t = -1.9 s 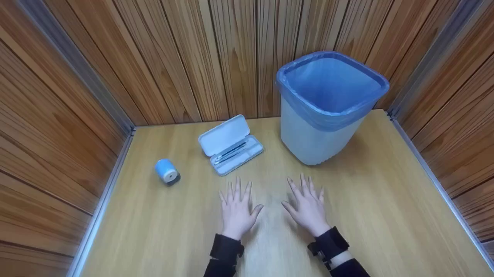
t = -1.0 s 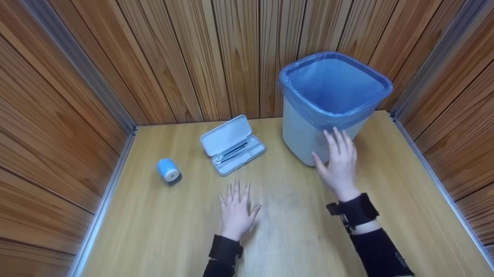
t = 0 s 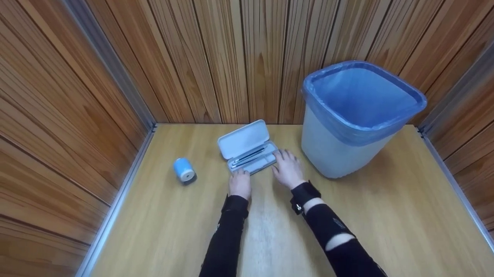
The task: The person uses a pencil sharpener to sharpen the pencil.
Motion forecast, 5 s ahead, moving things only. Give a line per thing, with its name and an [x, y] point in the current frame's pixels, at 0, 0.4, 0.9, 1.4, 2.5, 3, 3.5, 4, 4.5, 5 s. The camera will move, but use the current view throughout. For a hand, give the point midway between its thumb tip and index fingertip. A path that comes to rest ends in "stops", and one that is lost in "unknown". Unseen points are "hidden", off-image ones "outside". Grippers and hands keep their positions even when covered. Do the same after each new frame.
light gray hinged pencil case: [249, 148] [252, 150] [262, 160] [271, 171] [274, 178] stops
dark pencil: [249, 158] [249, 158] [249, 158] [249, 158] [249, 158] [249, 158] [249, 158] [249, 158] [278, 180] [282, 178]
left hand: [249, 177] [248, 180] [247, 184] [252, 196] [253, 203] [255, 203] [256, 203] [259, 188] [258, 187] [265, 186]
right hand: [277, 161] [274, 168] [286, 183] [293, 198] [295, 205] [295, 203] [294, 206] [293, 207] [293, 207] [293, 200]

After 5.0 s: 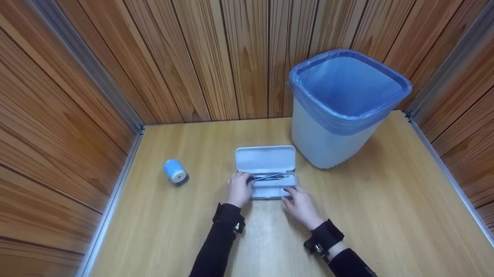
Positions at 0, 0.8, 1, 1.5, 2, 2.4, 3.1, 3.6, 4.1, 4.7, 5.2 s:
dark pencil: [264, 178] [298, 188] [319, 196] [322, 198] [320, 200] [317, 200] [314, 203] [305, 205] [298, 211] [296, 205] [296, 204]
blue and white crank pencil sharpener: [175, 172] [175, 172] [175, 172] [176, 170] [177, 174] [177, 177] [212, 201] [254, 206] [268, 204] [276, 206] [278, 206]
left hand: [258, 181] [258, 195] [221, 184] [180, 170] [180, 170] [182, 174] [222, 201] [263, 208] [276, 206] [282, 207] [280, 209]
right hand: [287, 193] [299, 186] [318, 194] [326, 200] [324, 201] [322, 202] [316, 203] [308, 207] [303, 212] [303, 206] [302, 205]

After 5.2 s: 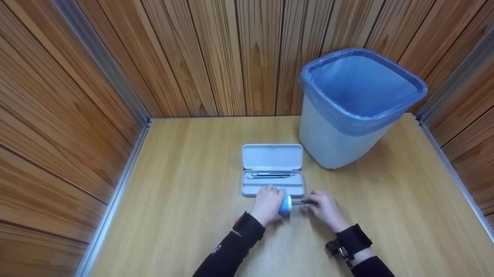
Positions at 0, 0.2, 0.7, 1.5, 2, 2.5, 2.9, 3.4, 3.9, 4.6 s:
blue and white crank pencil sharpener: [283, 205] [283, 205] [283, 205] [284, 204] [279, 204] [274, 204] stops
left hand: [286, 208] [286, 207] [286, 207] [286, 208] [282, 189] [265, 190] [264, 190] [265, 196] [264, 218] [261, 205]
right hand: [307, 205] [306, 204] [304, 205] [299, 205] [297, 202] [273, 205] stops

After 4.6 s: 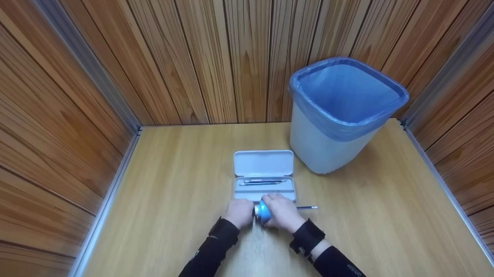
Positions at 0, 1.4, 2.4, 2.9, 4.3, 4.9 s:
left hand: [253, 212] [257, 230] [253, 202] [256, 214] [252, 204] [256, 211]

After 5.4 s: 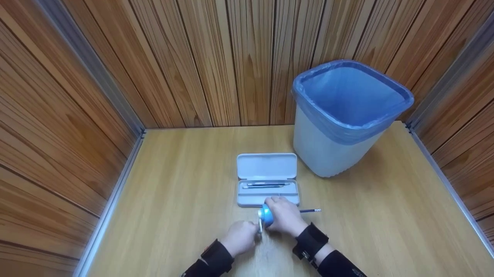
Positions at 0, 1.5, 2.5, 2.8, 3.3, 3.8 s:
left hand: [260, 236] [260, 222] [257, 221] [256, 208] [257, 207] [259, 236]

